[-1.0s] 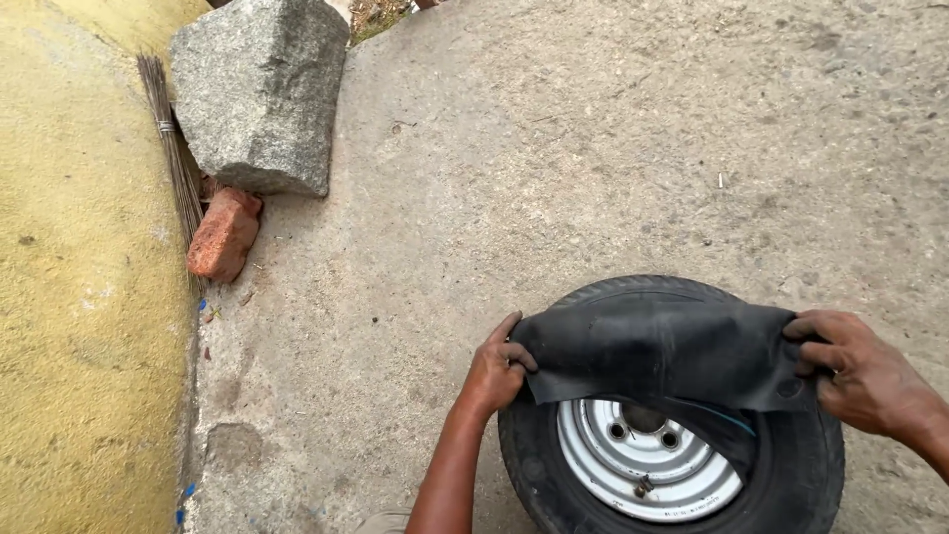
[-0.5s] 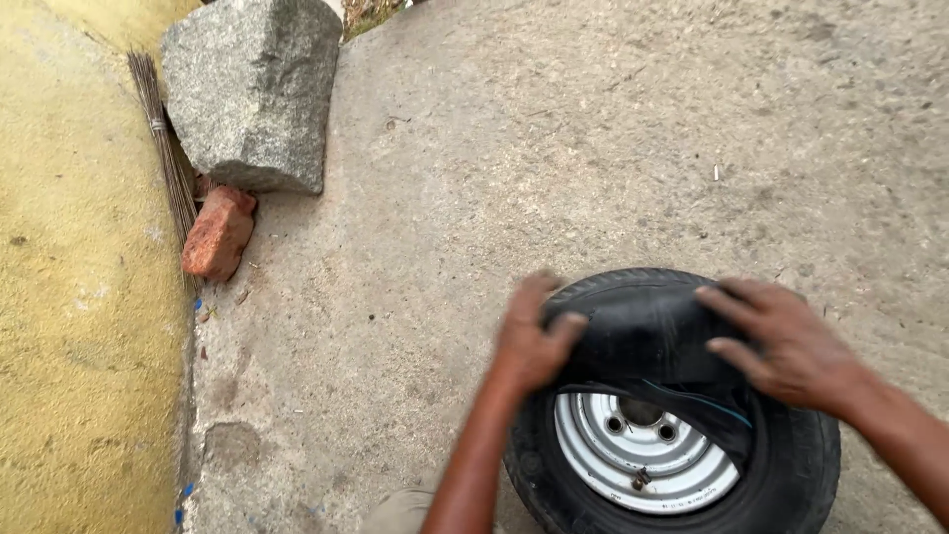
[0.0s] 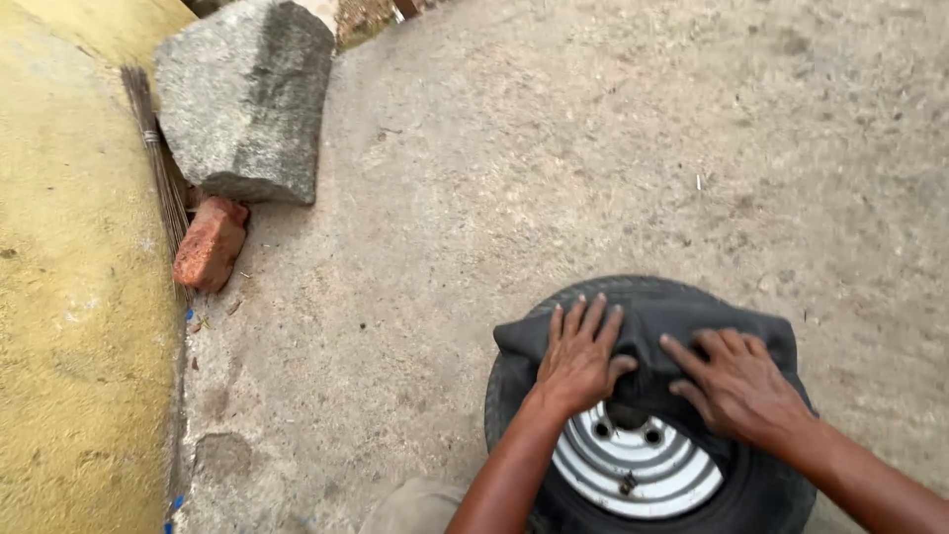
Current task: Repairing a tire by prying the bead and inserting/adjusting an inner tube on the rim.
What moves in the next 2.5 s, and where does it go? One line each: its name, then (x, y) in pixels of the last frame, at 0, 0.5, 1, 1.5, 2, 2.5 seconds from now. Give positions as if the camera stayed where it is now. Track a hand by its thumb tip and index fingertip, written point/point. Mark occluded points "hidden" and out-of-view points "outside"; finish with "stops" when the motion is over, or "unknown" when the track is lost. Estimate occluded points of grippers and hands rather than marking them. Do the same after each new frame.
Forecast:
black rubber inner tube: (649, 349) (666, 351) (655, 342) (663, 329) (683, 342) (674, 346)
left hand: (636, 365)/(619, 312) (632, 370)/(608, 300) (657, 389)/(633, 299) (613, 353)/(611, 294) (642, 344)/(634, 315) (621, 387)/(618, 337)
right hand: (678, 389)/(661, 336) (731, 394)/(728, 306) (709, 394)/(707, 294) (720, 386)/(716, 294) (733, 357)/(712, 330) (763, 354)/(735, 321)

